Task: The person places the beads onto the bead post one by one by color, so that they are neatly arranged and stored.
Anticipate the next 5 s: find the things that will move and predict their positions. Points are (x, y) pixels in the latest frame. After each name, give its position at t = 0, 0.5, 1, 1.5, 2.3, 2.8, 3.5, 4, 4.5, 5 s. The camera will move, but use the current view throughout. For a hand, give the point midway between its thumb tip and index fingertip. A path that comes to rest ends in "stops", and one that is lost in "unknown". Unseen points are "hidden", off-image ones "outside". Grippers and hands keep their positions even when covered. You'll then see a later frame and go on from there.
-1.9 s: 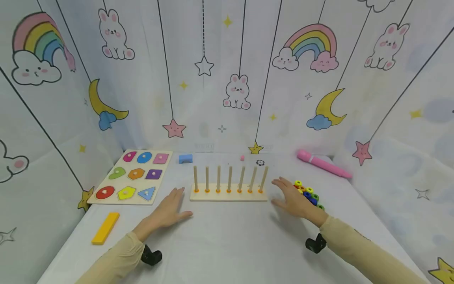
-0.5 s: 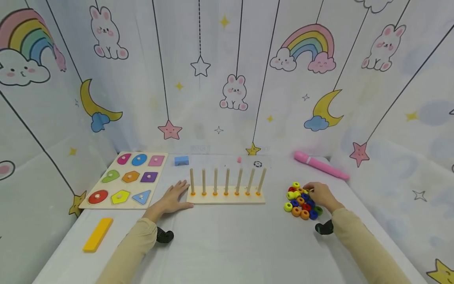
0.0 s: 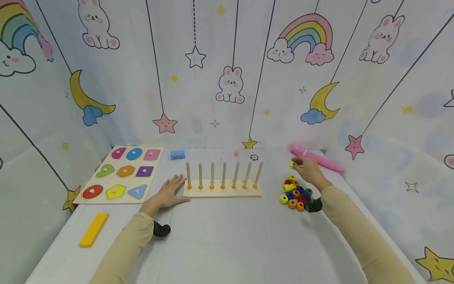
yellow bead: (292, 165) (238, 146) (194, 156) (186, 162) (189, 185) stops
yellow bead: (292, 178) (292, 178) (292, 178) (292, 178) (292, 178) (292, 178) (292, 178) (290, 176) (287, 177) (271, 153)
right hand: (294, 164) (240, 145) (194, 154) (186, 161) (209, 148) (261, 141) (290, 168) (291, 177) (290, 175) (271, 153)

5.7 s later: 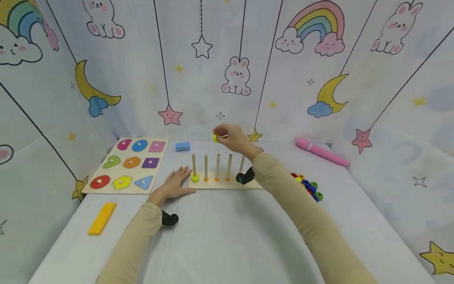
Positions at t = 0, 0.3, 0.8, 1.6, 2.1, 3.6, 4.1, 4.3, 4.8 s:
yellow bead: (216, 138) (196, 149) (192, 153) (195, 175) stops
yellow bead: (292, 181) (292, 181) (292, 181) hidden hidden (291, 179) (280, 147) (265, 133) (214, 138)
right hand: (216, 135) (195, 146) (191, 152) (227, 138) (277, 143) (292, 179) (278, 146) (264, 134) (213, 140)

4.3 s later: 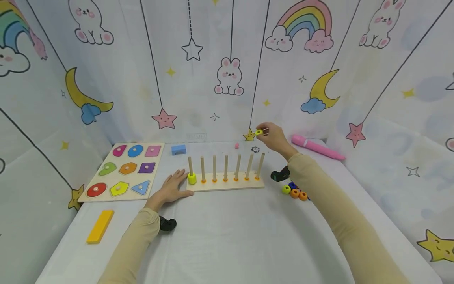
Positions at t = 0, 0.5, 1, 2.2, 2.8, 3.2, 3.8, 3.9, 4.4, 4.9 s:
yellow bead: (259, 132) (209, 139) (188, 154) (192, 172) stops
yellow bead: (294, 177) (294, 177) (294, 177) (294, 177) (294, 177) (294, 177) (294, 176) (294, 176) (290, 164) (257, 135)
right hand: (258, 133) (207, 141) (187, 155) (206, 146) (267, 141) (287, 159) (293, 176) (294, 176) (290, 164) (258, 133)

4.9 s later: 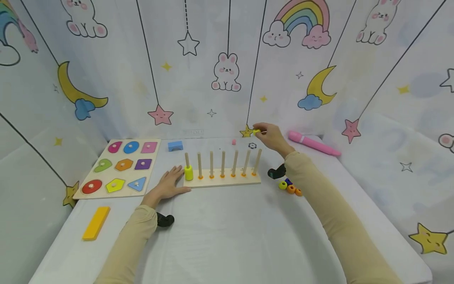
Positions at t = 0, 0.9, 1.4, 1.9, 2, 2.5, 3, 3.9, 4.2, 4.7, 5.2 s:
yellow bead: (255, 132) (188, 148) (186, 153) (188, 164) stops
yellow bead: (283, 185) (283, 185) (283, 185) (283, 185) (283, 185) (283, 185) (283, 185) (282, 184) (281, 183) (274, 154) (241, 133)
right hand: (255, 130) (186, 149) (184, 151) (191, 148) (196, 146) (254, 129) (278, 153) (283, 186) (282, 183) (273, 154) (241, 133)

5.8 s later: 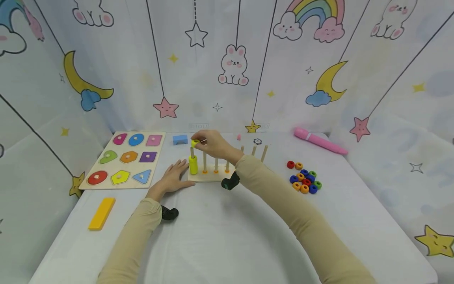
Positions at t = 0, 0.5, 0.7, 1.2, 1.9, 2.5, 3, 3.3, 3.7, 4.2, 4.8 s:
yellow bead: (194, 143) (191, 145) (193, 155) stops
orange bead: (299, 166) (299, 166) (299, 166) (299, 166) (299, 166) (299, 166) (298, 164) (298, 162) (282, 135) (234, 127) (203, 143)
right hand: (194, 143) (190, 145) (192, 144) (222, 125) (285, 134) (299, 158) (298, 165) (298, 161) (281, 135) (233, 128) (201, 145)

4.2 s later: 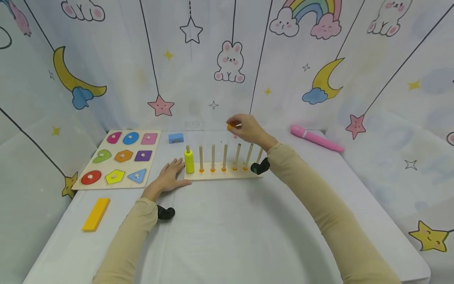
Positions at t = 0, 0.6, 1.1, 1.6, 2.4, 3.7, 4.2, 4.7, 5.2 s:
orange bead: (231, 127) (199, 144) (204, 169) stops
orange bead: (297, 174) (297, 174) (297, 174) (297, 174) (297, 174) (297, 173) (286, 150) (250, 128) (209, 139)
right hand: (230, 126) (197, 144) (198, 144) (217, 135) (291, 140) (296, 173) (286, 148) (251, 125) (208, 136)

